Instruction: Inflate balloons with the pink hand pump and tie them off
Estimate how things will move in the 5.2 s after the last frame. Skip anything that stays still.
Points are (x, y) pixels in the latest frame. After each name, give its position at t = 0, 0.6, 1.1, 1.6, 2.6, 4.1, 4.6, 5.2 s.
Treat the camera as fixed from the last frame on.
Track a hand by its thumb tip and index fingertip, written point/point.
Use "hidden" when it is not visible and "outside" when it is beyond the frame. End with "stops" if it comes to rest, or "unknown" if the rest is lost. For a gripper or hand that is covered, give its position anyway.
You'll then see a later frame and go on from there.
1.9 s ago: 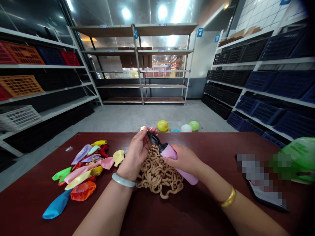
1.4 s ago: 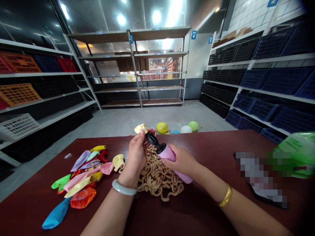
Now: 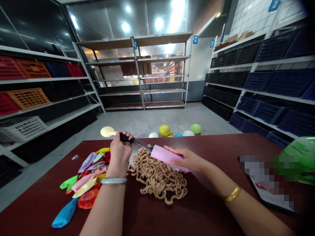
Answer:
pink hand pump: (165, 156) (161, 156) (172, 157) (164, 157) (168, 153) (181, 144) (165, 149) (176, 149)
pale yellow balloon: (108, 132) (125, 129) (102, 130) (125, 129) (119, 127) (101, 131) (116, 129) (96, 130)
left hand: (120, 130)/(121, 133) (139, 134)/(137, 136) (121, 134)/(118, 134) (142, 135)/(140, 137) (145, 135)/(142, 136) (128, 134)/(125, 135) (142, 134)/(139, 136) (126, 133)/(124, 135)
right hand: (171, 162)/(165, 146) (166, 162)/(162, 146) (177, 160)/(169, 147) (167, 161)/(163, 145) (171, 157)/(169, 155) (186, 152)/(182, 142) (170, 158)/(169, 146) (181, 155)/(178, 146)

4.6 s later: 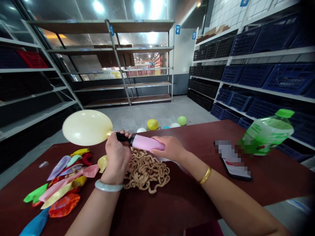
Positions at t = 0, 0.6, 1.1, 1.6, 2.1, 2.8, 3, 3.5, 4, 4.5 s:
pink hand pump: (147, 144) (158, 142) (150, 145) (163, 141) (152, 147) (154, 147) (154, 148) (162, 146) (155, 148) (158, 147)
pale yellow balloon: (88, 128) (62, 131) (87, 126) (74, 133) (87, 128) (89, 126) (90, 128) (56, 135) (88, 130) (56, 133)
left hand: (121, 131)/(118, 133) (103, 131)/(100, 133) (119, 131)/(116, 134) (112, 131)/(110, 133) (121, 132)/(121, 135) (123, 132)/(125, 136) (122, 132)/(123, 136) (100, 131)/(99, 135) (124, 133)/(125, 137) (103, 131)/(102, 134)
right hand: (152, 151)/(152, 140) (163, 147)/(161, 139) (157, 151)/(154, 140) (167, 146)/(164, 139) (158, 150)/(155, 142) (159, 149)/(157, 143) (159, 150)/(156, 144) (166, 147)/(162, 143) (160, 150)/(157, 146) (164, 149)/(159, 145)

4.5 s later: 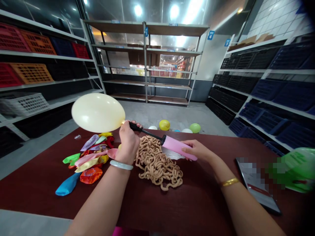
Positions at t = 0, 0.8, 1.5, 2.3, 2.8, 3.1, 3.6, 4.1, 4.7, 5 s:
pink hand pump: (177, 147) (172, 146) (181, 145) (176, 147) (177, 146) (174, 148) (179, 153) (191, 153) (189, 166) (188, 168)
pale yellow balloon: (98, 113) (119, 116) (106, 114) (90, 113) (117, 111) (120, 115) (111, 99) (117, 100) (130, 104) (146, 101)
left hand: (131, 119)/(129, 122) (148, 125)/(146, 129) (138, 122)/(136, 124) (128, 120)/(126, 121) (146, 125)/(144, 127) (149, 127)/(149, 129) (139, 122)/(139, 124) (142, 123)/(143, 125) (151, 125)/(151, 128) (154, 127)/(154, 130)
right hand: (181, 150)/(175, 145) (175, 150)/(171, 146) (183, 149)/(177, 145) (180, 150)/(174, 147) (179, 150)/(174, 148) (175, 155)/(172, 148) (180, 159)/(178, 154) (190, 157)/(192, 155) (180, 165)/(195, 172) (181, 150)/(190, 155)

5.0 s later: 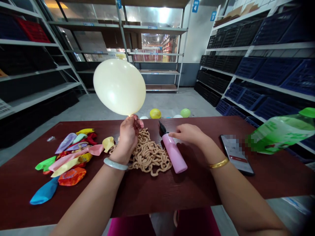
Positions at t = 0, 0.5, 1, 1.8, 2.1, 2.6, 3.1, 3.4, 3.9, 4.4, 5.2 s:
pale yellow balloon: (120, 87) (118, 91) (108, 90) (140, 96) (134, 98) (145, 100) (166, 104) (142, 89) (163, 86) (150, 99) (146, 90)
tan fabric tie: hidden hidden (152, 116) (145, 122) (145, 123) (150, 124) (145, 120) (142, 118) (152, 110) (152, 115) (147, 118)
left hand: (135, 116)/(136, 120) (138, 116)/(139, 121) (135, 116)/(135, 120) (147, 120)/(149, 125) (149, 121)/(149, 125) (153, 127)/(151, 131) (158, 126)/(154, 133) (146, 118)/(140, 125) (156, 114)/(150, 116) (154, 116)/(149, 121) (149, 114)/(148, 120)
right hand: (168, 136)/(178, 140) (150, 142)/(151, 142) (155, 110)/(159, 113) (150, 121)/(148, 125) (147, 126)/(149, 127) (152, 119)/(150, 123) (143, 117)/(136, 118) (150, 118)/(152, 127) (149, 119)/(148, 116) (157, 113)/(158, 117) (153, 117)/(149, 119)

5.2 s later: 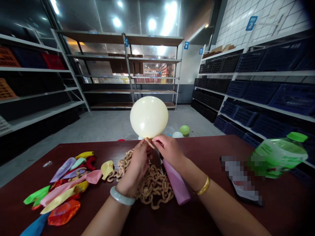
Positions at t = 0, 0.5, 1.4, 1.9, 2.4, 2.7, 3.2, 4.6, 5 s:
pale yellow balloon: (149, 117) (148, 118) (146, 116) (153, 117) (149, 114) (147, 117) (148, 114) (146, 119) (140, 119)
tan fabric tie: (150, 142) (152, 144) (154, 141) (151, 140) (153, 142) (153, 143) (153, 144) (156, 141) (148, 140)
left hand: (152, 139)/(150, 144) (155, 143)/(154, 146) (157, 142)/(158, 147) (153, 139)/(152, 145) unknown
right hand: (155, 142)/(151, 144) (152, 143)/(151, 144) (159, 140)/(159, 141) (158, 137)/(154, 138) (155, 140)/(155, 141) (153, 141)/(155, 141) (154, 141)/(153, 142) (160, 136)/(160, 138) (149, 145)/(148, 148)

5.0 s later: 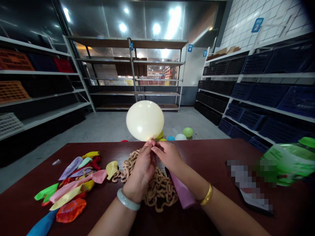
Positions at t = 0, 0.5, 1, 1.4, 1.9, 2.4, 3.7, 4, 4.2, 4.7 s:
pale yellow balloon: (145, 121) (137, 121) (143, 120) (137, 118) (139, 125) (142, 122) hidden hidden hidden hidden
tan fabric tie: (153, 141) (148, 145) (149, 145) (146, 153) (153, 141) hidden hidden hidden hidden hidden
pale yellow balloon: (112, 169) (112, 169) (112, 169) (112, 169) (112, 169) (112, 169) (109, 166) (126, 134) (140, 129) (154, 128)
left hand: (155, 142)/(153, 142) (150, 144)/(148, 145) (151, 141)/(152, 143) (145, 139)/(145, 142) (152, 139)/(155, 141) (158, 141)/(161, 142) (133, 142)/(136, 136) (129, 140)/(127, 133) (137, 135)/(136, 133) (138, 134)/(143, 139)
right hand: (154, 147)/(153, 149) (152, 151)/(153, 157) (150, 153)/(151, 158) (150, 160)/(153, 165) (154, 147)/(155, 152) (157, 141)/(156, 144) (124, 149)/(119, 143) (125, 135)/(127, 136) (138, 127)/(140, 128) (153, 125)/(155, 127)

